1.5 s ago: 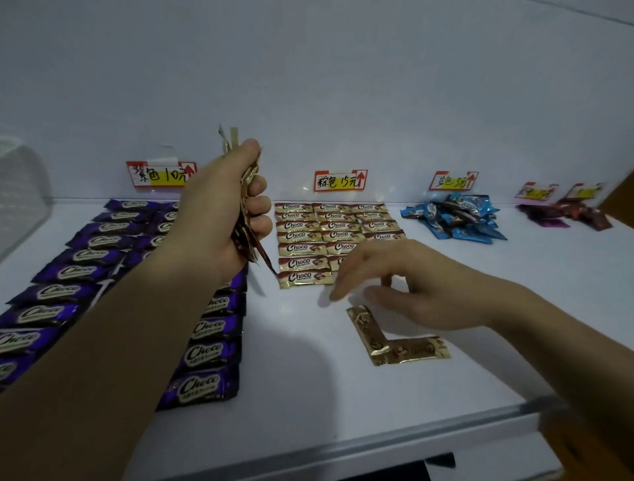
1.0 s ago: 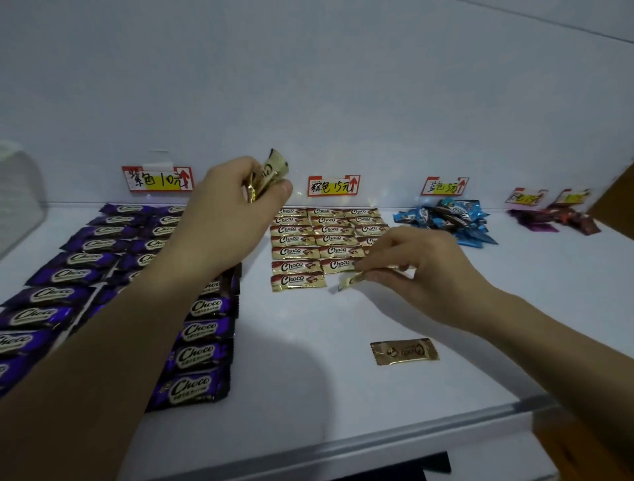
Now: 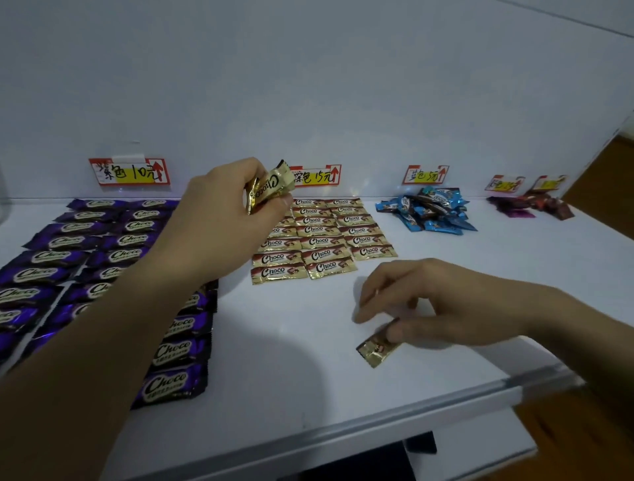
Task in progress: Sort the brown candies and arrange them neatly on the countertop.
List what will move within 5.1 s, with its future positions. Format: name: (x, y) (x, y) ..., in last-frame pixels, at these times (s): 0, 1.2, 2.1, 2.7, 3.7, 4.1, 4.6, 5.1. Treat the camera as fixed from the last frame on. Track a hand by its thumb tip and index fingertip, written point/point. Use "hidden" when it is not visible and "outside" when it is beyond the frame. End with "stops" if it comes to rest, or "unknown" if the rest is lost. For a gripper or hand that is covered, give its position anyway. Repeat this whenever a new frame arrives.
bunch of brown-and-gold Choco candies: (266, 188) (285, 225) (279, 223) (276, 220) (293, 234) (216, 215) (199, 202) (197, 204)
brown-and-gold Choco candy: (381, 344) (384, 267) (373, 260) (361, 263) hidden hidden (374, 262) (374, 262)
brown-and-gold Choco candy: hidden hidden hidden hidden (306, 230) (298, 264) (288, 302) (277, 294)
left hand: (294, 193)/(274, 207) (308, 232)/(289, 230) (303, 230)/(291, 223) (299, 226)/(287, 222) (315, 241)/(307, 229) (234, 165)/(244, 184) (209, 146)/(223, 176) (206, 145)/(217, 171)
right hand: (381, 327)/(356, 316) (392, 273)/(380, 268) (348, 262)/(338, 254) (334, 265)/(321, 249) (314, 216)/(323, 197) (329, 275)/(299, 261) (300, 307)/(290, 304) (293, 300)/(282, 294)

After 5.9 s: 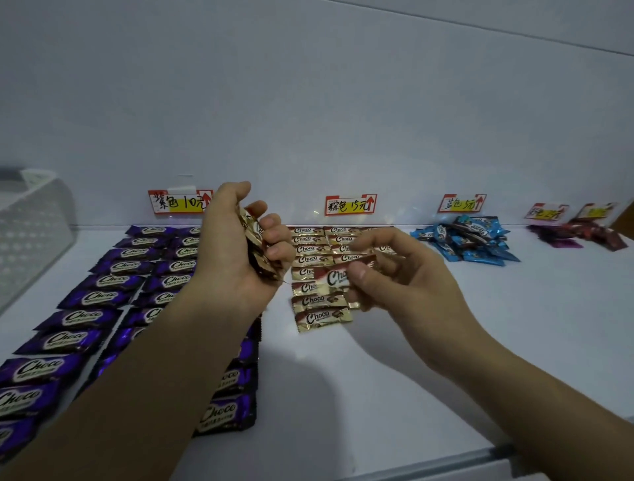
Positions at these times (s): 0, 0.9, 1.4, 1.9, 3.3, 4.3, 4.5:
bunch of brown-and-gold Choco candies: (258, 246) (288, 253) (335, 282) (309, 288) (331, 267) (250, 231) (248, 227)
brown-and-gold Choco candy: (342, 275) (376, 319) (378, 313) stops
brown-and-gold Choco candy: hidden hidden (373, 247) (434, 295) (429, 310) stops
brown-and-gold Choco candy: hidden hidden hidden hidden (371, 257) (323, 342) (322, 345)
left hand: (257, 187)/(265, 210) (301, 210)/(328, 220) (363, 256)/(383, 238) (342, 242)/(358, 243) (382, 254)/(372, 239) (264, 204)/(265, 186) (261, 196)/(269, 188)
right hand: (350, 272)/(352, 256) (395, 336)/(380, 320) (409, 235)/(394, 227) (444, 281)/(440, 277) (388, 255)/(387, 228) (337, 370)/(321, 347) (337, 370)/(320, 349)

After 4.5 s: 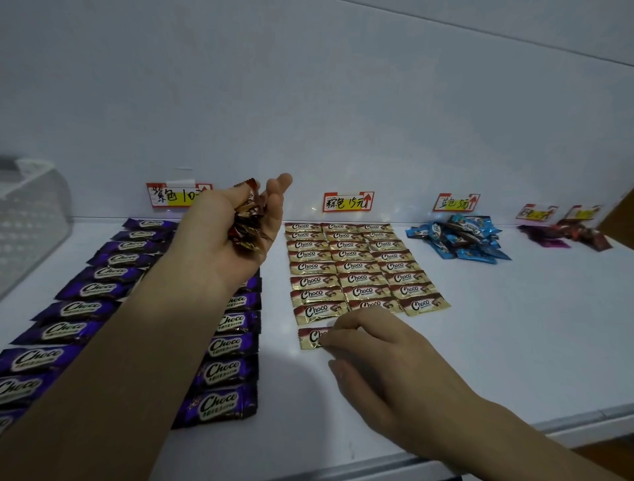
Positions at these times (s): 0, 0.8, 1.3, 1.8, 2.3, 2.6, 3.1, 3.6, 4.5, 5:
bunch of brown-and-gold Choco candies: (249, 220) (276, 239) (263, 236) (254, 235) (289, 246) (324, 260) (333, 319) (335, 270) (311, 273) (305, 264)
brown-and-gold Choco candy: hidden hidden (280, 260) (274, 260) (393, 326) (390, 332) (378, 328) stops
brown-and-gold Choco candy: hidden hidden hidden hidden hidden hidden hidden hidden (462, 305) (462, 333)
left hand: (263, 190)/(270, 181) (290, 211)/(294, 196) (271, 197)/(269, 197) (256, 196)/(259, 201) (298, 203)/(316, 203) (350, 272)/(349, 263) (350, 335)/(362, 317) (366, 301)/(377, 256) (336, 267)/(364, 240) (319, 244)/(343, 224)
right hand: (336, 360)/(319, 341) (293, 260)/(289, 249) (306, 254)/(301, 265) (296, 258)/(297, 258) (413, 322)/(407, 317) (407, 342)/(392, 334) (404, 345)/(379, 330) (410, 302)/(407, 267) (460, 321)/(466, 289) (461, 323)/(456, 323)

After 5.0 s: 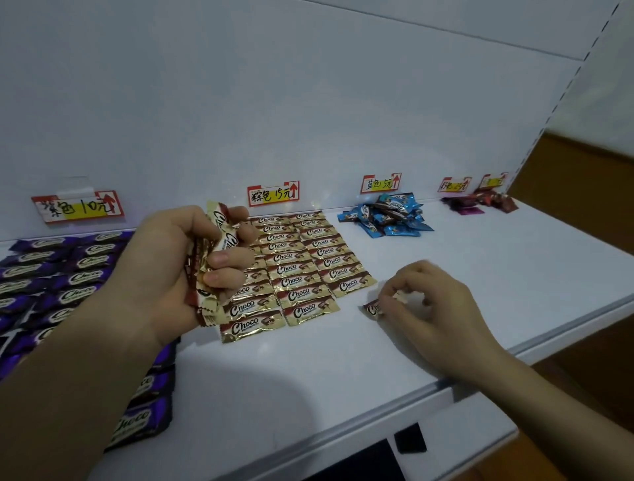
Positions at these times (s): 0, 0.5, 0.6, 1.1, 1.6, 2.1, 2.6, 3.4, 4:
bunch of brown-and-gold Choco candies: (211, 263) (216, 267) (217, 268) (206, 257) (184, 252) (185, 242) (180, 232) (192, 222) (232, 227)
brown-and-gold Choco candy: (381, 305) (360, 303) stops
brown-and-gold Choco candy: hidden hidden hidden hidden (215, 277) (274, 350) (284, 372) (251, 351) (256, 350)
left hand: (224, 241)/(248, 217) (231, 245)/(254, 220) (232, 245)/(255, 221) (218, 227)/(223, 214) (182, 211)/(176, 208) (185, 232)/(176, 196) (200, 203)/(193, 188) (220, 189)/(229, 199) (272, 236)/(271, 235)
right hand: (380, 297)/(377, 297) (375, 315)/(354, 303) (376, 315)/(356, 305) (368, 302)/(348, 279) (236, 280)/(229, 276) (286, 347)/(273, 349) (302, 372)/(286, 366) (291, 396)/(250, 363) (282, 255)/(287, 225)

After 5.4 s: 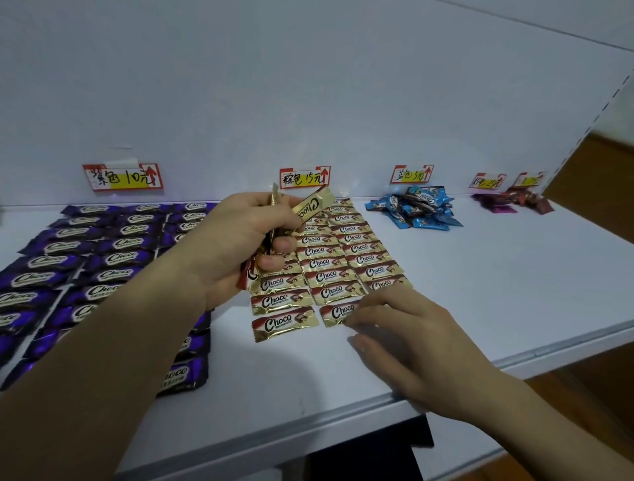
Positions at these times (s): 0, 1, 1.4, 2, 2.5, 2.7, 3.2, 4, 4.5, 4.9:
bunch of brown-and-gold Choco candies: (272, 228) (274, 245) (285, 249) (296, 237) (339, 310) (338, 310) (335, 272) (255, 314) (187, 351) (177, 353)
brown-and-gold Choco candy: (312, 205) (419, 265) (400, 317) (398, 305) stops
brown-and-gold Choco candy: hidden hidden hidden hidden hidden hidden hidden hidden (229, 286) (257, 308)
left hand: (301, 224)/(310, 209) (296, 229)/(322, 222) (314, 222)/(342, 228) (307, 231)/(330, 229) (351, 322)/(373, 303) (349, 323)/(370, 307) (338, 270)/(371, 262) unknown
right hand: (357, 336)/(348, 321) (409, 270)/(401, 251) (403, 323)/(395, 310) (410, 319)/(396, 306) (411, 319)/(394, 303) (410, 320)/(393, 304) (406, 286)/(401, 257) (297, 377)/(293, 360) (300, 374)/(285, 351) (324, 344)/(320, 301)

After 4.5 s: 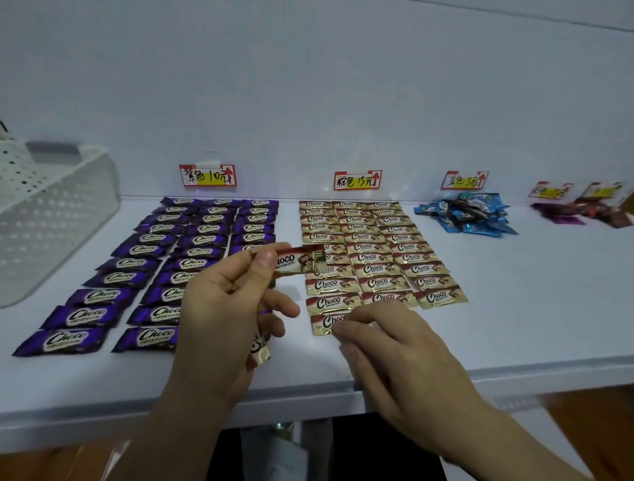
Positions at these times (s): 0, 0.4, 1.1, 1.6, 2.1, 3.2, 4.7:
brown-and-gold Choco candy: (295, 260) (318, 275) (411, 330) (396, 322) (416, 317) stops
brown-and-gold Choco candy: hidden hidden (347, 284) (348, 270) (373, 278) (455, 329) (446, 316)
left hand: (270, 253)/(288, 249) (287, 271)/(297, 259) (341, 293)/(375, 278) (329, 259)/(320, 239) (348, 268)/(340, 250) (408, 358)/(407, 330) (406, 364)/(398, 331)
right hand: (346, 344)/(334, 325) (370, 315)/(369, 280) (420, 327)/(414, 320) (416, 340)/(400, 321) (410, 303)/(415, 265) (471, 328)/(455, 319) (469, 327)/(449, 307)

